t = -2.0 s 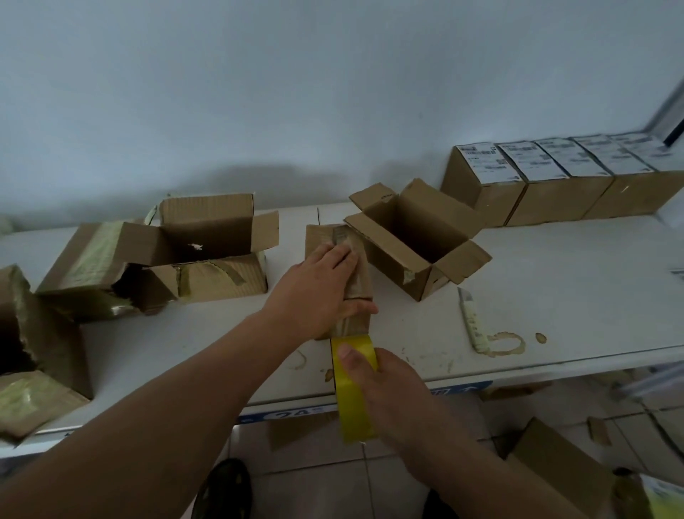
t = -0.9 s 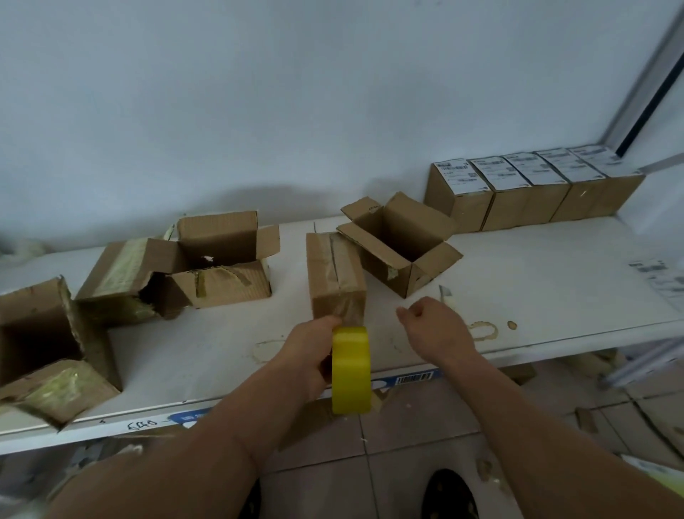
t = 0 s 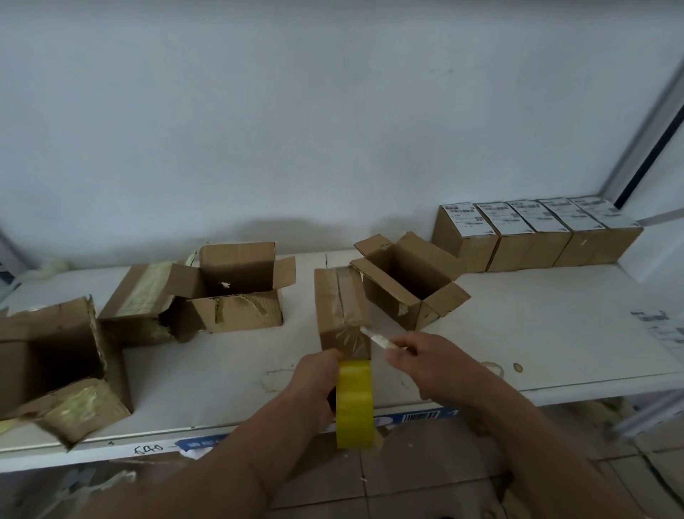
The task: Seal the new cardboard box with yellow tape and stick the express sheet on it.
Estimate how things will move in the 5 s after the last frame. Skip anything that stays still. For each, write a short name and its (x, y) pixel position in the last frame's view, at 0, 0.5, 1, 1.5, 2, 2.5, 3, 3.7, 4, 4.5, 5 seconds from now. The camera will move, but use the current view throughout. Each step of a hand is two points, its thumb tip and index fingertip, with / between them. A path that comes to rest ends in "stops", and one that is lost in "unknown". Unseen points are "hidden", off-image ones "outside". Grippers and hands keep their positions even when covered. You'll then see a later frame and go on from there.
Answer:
small taped cardboard box: (342, 310) (343, 307) (357, 314) (357, 316) (352, 316) (350, 317) (344, 313) (325, 302) stops
yellow tape roll: (354, 403) (355, 404) (353, 405) (353, 417) (336, 416) (314, 395) (303, 385) (289, 382) (288, 386) (293, 383) (298, 382)
utility knife: (389, 345) (373, 352) (392, 346) (432, 346) hidden hidden hidden (428, 359) stops
left hand: (345, 357)/(353, 365) (346, 360)/(351, 361) (344, 353)/(348, 355) (361, 363)/(359, 370) (341, 360)/(342, 359) (319, 340)/(319, 343) (303, 330)/(306, 329) (288, 332)/(296, 335) (280, 341)/(289, 342) (286, 346)/(294, 337) (291, 345)/(297, 349)
right hand: (387, 345)/(386, 357) (357, 349)/(378, 372) (393, 346)/(387, 346) (425, 345)/(431, 345) (371, 306)/(371, 293) (350, 336)/(359, 311) (349, 344)/(351, 308) (297, 349)/(306, 324) (294, 349)/(291, 348) (298, 341)/(295, 347) (304, 344)/(308, 332)

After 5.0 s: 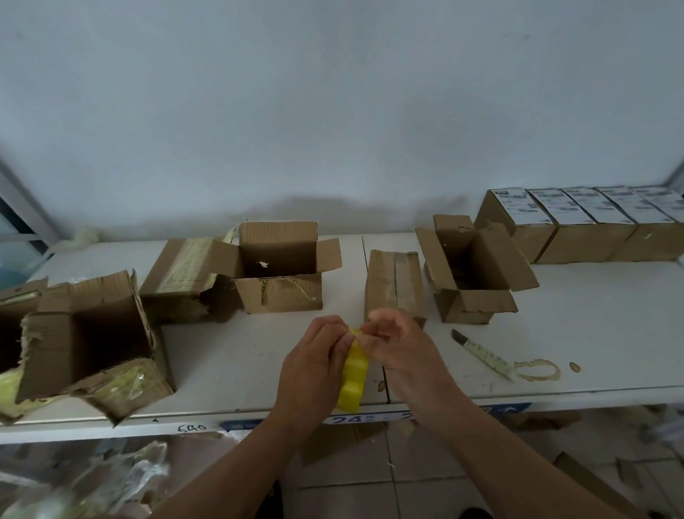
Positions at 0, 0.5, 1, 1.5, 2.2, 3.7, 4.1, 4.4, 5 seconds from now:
small taped cardboard box: (394, 288) (394, 288) (394, 288) (397, 292) (390, 312) (388, 317) stops
yellow tape roll: (353, 372) (350, 376) (297, 353) (308, 360) stops
left hand: (349, 334)/(351, 338) (357, 339)/(354, 334) (348, 312)/(343, 317) (396, 253)/(376, 240) (397, 256)/(388, 277) (576, 352)/(560, 339) outside/(672, 330) (680, 337)/(670, 334) (679, 332)/(660, 336)
right hand: (360, 333)/(362, 320) (363, 327)/(357, 321) (392, 311)/(408, 281) (375, 330)/(421, 269) (374, 343)/(403, 294) (595, 349)/(590, 349) outside outside outside

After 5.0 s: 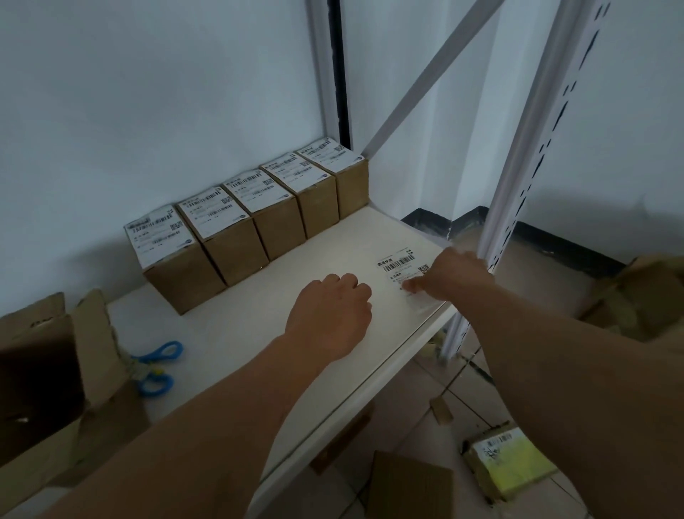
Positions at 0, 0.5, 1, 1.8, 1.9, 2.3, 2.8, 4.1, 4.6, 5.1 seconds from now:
white express label sheet: (411, 273) (423, 298) (222, 402) outside outside outside outside outside outside outside
left hand: (360, 300)/(350, 315) (331, 341)/(322, 343) outside outside outside outside outside outside outside outside
right hand: (397, 287)/(442, 265) (425, 300)/(438, 297) (246, 393)/(241, 419) outside outside outside outside outside outside outside

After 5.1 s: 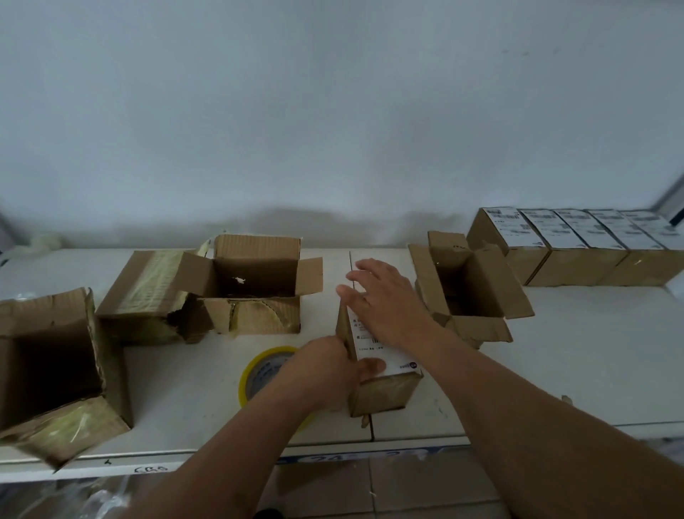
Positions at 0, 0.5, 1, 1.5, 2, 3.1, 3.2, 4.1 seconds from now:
small taped cardboard box: (379, 358) (379, 358) (379, 358) (375, 354) (378, 349) (576, 269) (551, 280) (484, 246)
white express label sheet: (381, 338) (375, 333) (382, 337) (377, 333) (380, 330) (583, 245) (555, 254) (486, 234)
small open cardboard box: (468, 289) (468, 289) (468, 289) (468, 289) (468, 289) (432, 278) (429, 277) (383, 254)
left hand: (382, 356)/(359, 352) (378, 365)/(364, 371) (380, 362)/(363, 372) (377, 367)/(362, 362) (374, 356)/(364, 343) unknown
right hand: (342, 285)/(347, 273) (365, 319)/(380, 282) (349, 292)/(380, 287) (381, 320)/(385, 321) (381, 336)/(380, 332) (589, 256)/(577, 273) (564, 264)/(556, 279) (492, 248)/(496, 249)

